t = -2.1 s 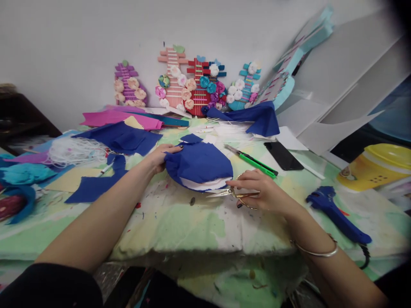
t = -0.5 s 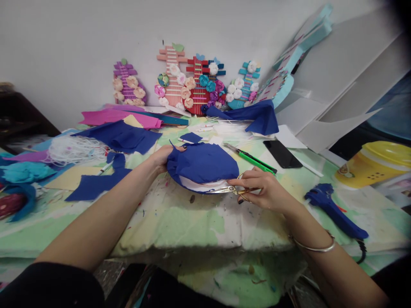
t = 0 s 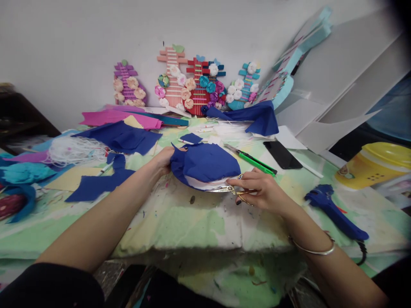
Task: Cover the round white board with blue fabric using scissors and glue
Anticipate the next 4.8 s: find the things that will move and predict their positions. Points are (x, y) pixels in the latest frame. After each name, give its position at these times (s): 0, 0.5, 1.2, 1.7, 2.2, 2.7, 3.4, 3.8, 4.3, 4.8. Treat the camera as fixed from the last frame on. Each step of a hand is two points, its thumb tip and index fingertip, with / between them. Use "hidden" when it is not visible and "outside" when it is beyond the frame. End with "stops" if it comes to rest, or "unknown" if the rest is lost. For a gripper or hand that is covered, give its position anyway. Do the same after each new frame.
round white board covered in blue fabric: (205, 167) (206, 163) (207, 165) (206, 161) (206, 158) (210, 161) stops
right hand: (236, 196)/(226, 183) (238, 194)/(232, 183) (239, 192)/(237, 187) (237, 191)/(238, 185) stops

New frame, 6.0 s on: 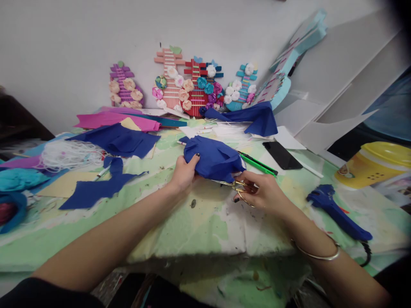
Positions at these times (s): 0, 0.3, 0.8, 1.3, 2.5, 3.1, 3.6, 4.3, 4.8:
round white board covered in blue fabric: (213, 158) (213, 158) (212, 158) (200, 147) (208, 147) (211, 144) (213, 142) (206, 141) (205, 142)
left hand: (200, 154)/(197, 153) (201, 154)/(197, 153) (198, 153)/(195, 152) (184, 144)/(183, 144) (190, 145)/(189, 143) unknown
right hand: (234, 196)/(237, 186) (235, 195)/(238, 186) (236, 194)/(239, 185) (241, 180)/(233, 176) (234, 177)/(235, 185) (236, 176)/(233, 173) (224, 171)/(220, 174) (246, 162)/(239, 166) (243, 161)/(245, 144)

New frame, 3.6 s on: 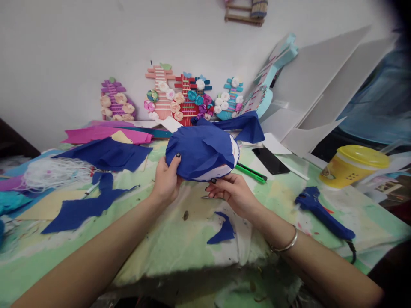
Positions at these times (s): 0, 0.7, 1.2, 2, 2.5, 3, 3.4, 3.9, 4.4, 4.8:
round white board covered in blue fabric: (202, 153) (196, 152) (195, 152) (189, 152) (191, 155) (187, 157) (194, 162) (198, 166) (197, 168) (199, 169)
gold-handled scissors: (218, 196) (218, 196) (218, 196) (218, 196) (226, 199) (225, 200) (222, 188) (221, 193) stops
green utility knife: (247, 171) (247, 171) (247, 171) (239, 166) (242, 169) stops
left hand: (181, 154)/(178, 152) (177, 152)/(172, 150) (173, 154)/(172, 152) (167, 152)/(168, 150) (167, 154)/(167, 152) (169, 153)/(166, 153) (175, 156)/(173, 155) (180, 160)/(179, 158) (181, 161)/(180, 160) (182, 162)/(181, 161)
right hand: (213, 181)/(210, 184) (234, 170)/(228, 174) (232, 169)/(233, 153) (238, 165)/(236, 168) (238, 200)/(233, 199) (234, 206)/(224, 193) (225, 203)/(230, 184) (224, 203)/(229, 194) (220, 207)/(226, 192) (222, 205)/(231, 195)

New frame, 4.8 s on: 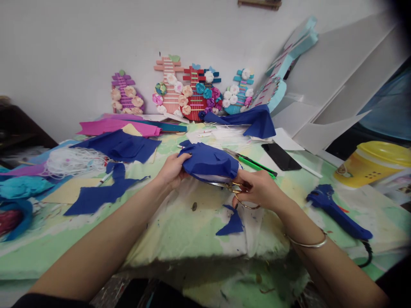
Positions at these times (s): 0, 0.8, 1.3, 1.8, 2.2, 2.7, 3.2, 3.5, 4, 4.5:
round white board covered in blue fabric: (208, 163) (207, 161) (206, 159) (206, 160) (209, 161) (209, 161) (206, 158) (190, 147) (198, 121) (200, 133)
gold-handled scissors: (233, 187) (232, 188) (230, 186) (229, 185) (230, 185) (231, 186) (232, 183) (239, 184) (237, 179) (237, 179)
left hand: (192, 155)/(191, 154) (193, 155)/(190, 154) (193, 155)/(189, 154) (193, 155)/(190, 153) (195, 157)/(193, 154) (195, 156)/(193, 154) (190, 153)/(188, 151) (172, 145)/(171, 144) (182, 144)/(169, 137) (176, 134)/(167, 131)
right hand: (231, 199)/(240, 189) (230, 195)/(241, 190) (226, 198)/(237, 188) (227, 195)/(236, 187) (228, 195)/(238, 188) (226, 196)/(238, 189) (229, 193)/(242, 187) (243, 187)/(242, 184) (222, 149)/(235, 134) (236, 143)/(236, 143)

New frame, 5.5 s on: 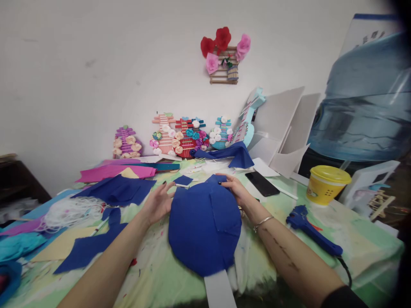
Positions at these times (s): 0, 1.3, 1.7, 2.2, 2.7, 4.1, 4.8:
round white board covered in blue fabric: (205, 226) (200, 229) (194, 245) (193, 245) (191, 251) (176, 254) (175, 238)
gold-handled scissors: (241, 210) (241, 210) (241, 210) (241, 210) (241, 210) (241, 210) (225, 211)
left hand: (172, 189)/(180, 180) (183, 195)/(173, 177) (205, 194)/(209, 185) (201, 191)/(201, 191) (206, 198)/(206, 191) (194, 195)/(197, 193) (191, 192)/(192, 190)
right hand: (220, 186)/(217, 175) (212, 190)/(206, 188) (209, 190)/(206, 192) (209, 207)/(215, 208) (216, 214)/(214, 213) (214, 260)/(213, 252) (233, 215)/(233, 211)

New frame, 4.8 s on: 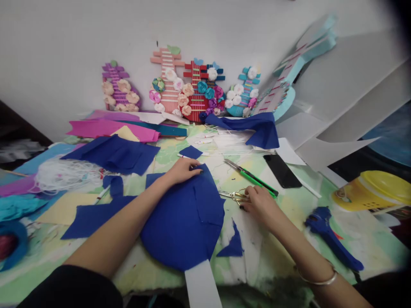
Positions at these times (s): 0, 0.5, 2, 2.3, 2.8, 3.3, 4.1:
round white board covered in blue fabric: (183, 218) (182, 218) (177, 230) stops
gold-handled scissors: (238, 197) (247, 201) (225, 243) (228, 245) (230, 245) (225, 241) (225, 237)
left hand: (202, 172)/(202, 169) (185, 183)/(178, 184) (181, 184)/(179, 185) stops
right hand: (246, 203)/(246, 199) (256, 213)/(253, 205) (225, 254)/(221, 232) (230, 256)/(224, 232) (232, 259)/(228, 230) (227, 253)/(222, 226) (225, 247)/(221, 226)

